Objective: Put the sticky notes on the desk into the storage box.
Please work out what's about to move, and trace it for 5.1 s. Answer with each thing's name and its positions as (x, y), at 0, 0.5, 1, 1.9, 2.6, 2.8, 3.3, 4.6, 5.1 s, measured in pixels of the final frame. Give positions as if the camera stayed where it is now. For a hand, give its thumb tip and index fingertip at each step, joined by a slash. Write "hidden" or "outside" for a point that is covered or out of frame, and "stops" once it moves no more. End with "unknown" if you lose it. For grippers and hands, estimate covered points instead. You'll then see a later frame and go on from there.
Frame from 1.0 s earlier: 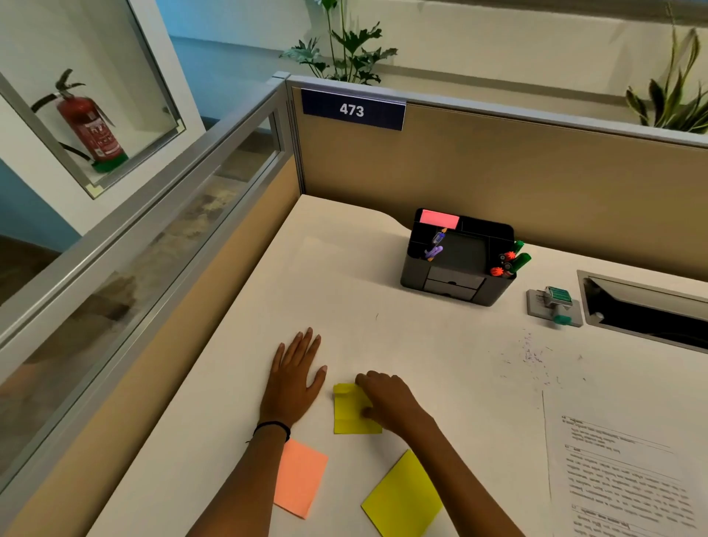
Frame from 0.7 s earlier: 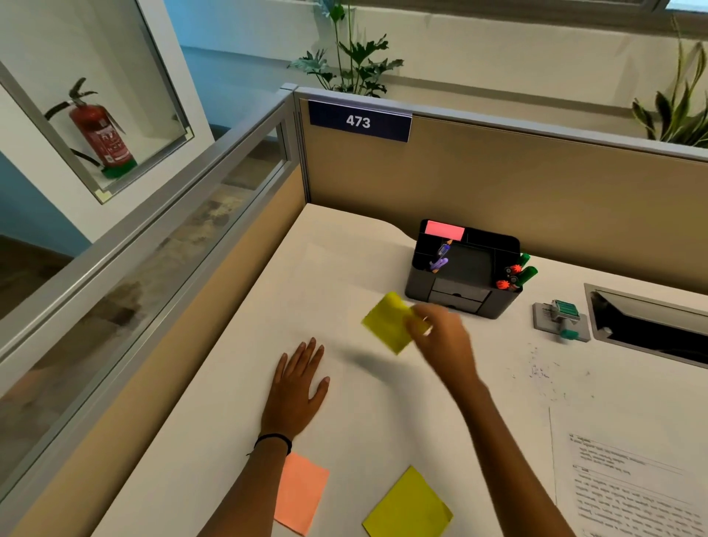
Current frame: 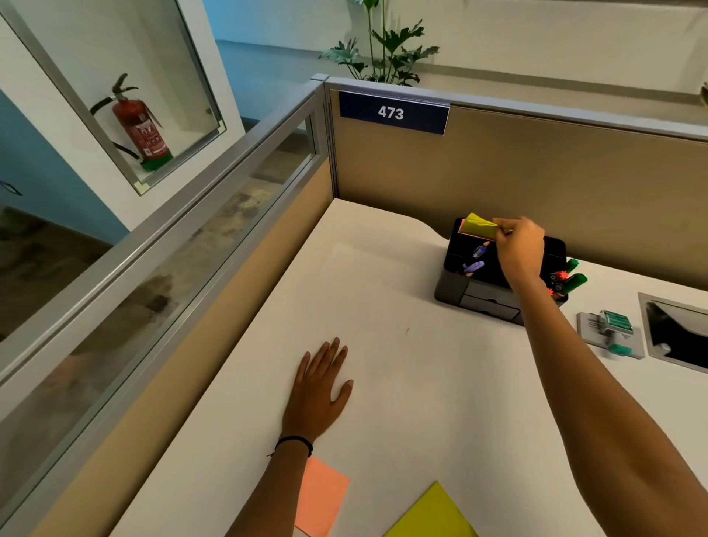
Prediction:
orange sticky note: (320, 497) (320, 497) (320, 497) (324, 490) (515, 239) (490, 222) (477, 215) (481, 226) (481, 226)
left hand: (349, 380)/(345, 346) (351, 379)/(345, 345) (347, 381)/(344, 343) (348, 380)/(342, 341) (357, 381)/(347, 344) (358, 378)/(347, 341) (357, 377)/(347, 341) (363, 411)/(354, 372) (365, 448)/(356, 399)
right hand: (502, 227)/(499, 220) (505, 265)/(497, 251) (353, 456)/(350, 433) (347, 491)/(350, 464) (547, 239)/(538, 227) (518, 221)/(510, 207) (503, 206)/(492, 190) (497, 411)/(475, 400) outside/(427, 477)

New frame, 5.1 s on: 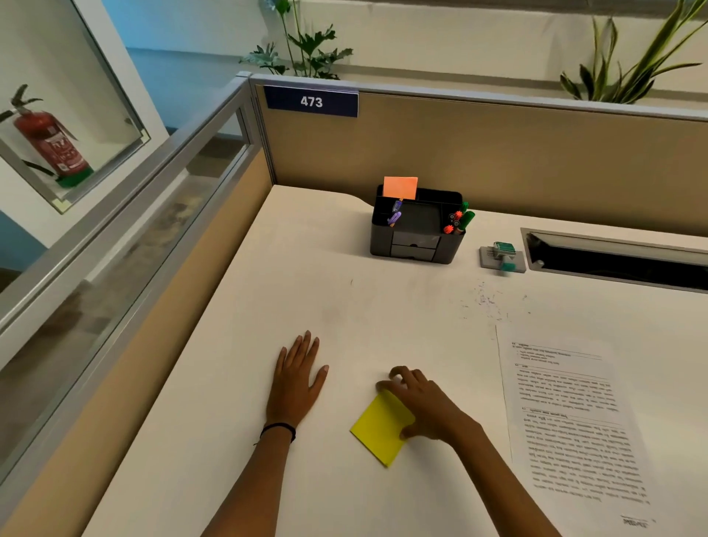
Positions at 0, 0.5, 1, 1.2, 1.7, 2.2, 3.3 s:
large yellow sticky note: (385, 426) (396, 427) (424, 287) (441, 218) (404, 186) (395, 196) (395, 197)
left hand: (327, 363)/(316, 338) (327, 363)/(318, 338) (328, 331)/(323, 313) (330, 318)/(325, 300) (330, 311)/(326, 288) stops
right hand: (400, 434)/(379, 380) (411, 418)/(398, 388) (430, 266)/(428, 258) (450, 201)/(445, 197) (407, 167)/(401, 167) (401, 180)/(395, 182) (412, 199)/(393, 182)

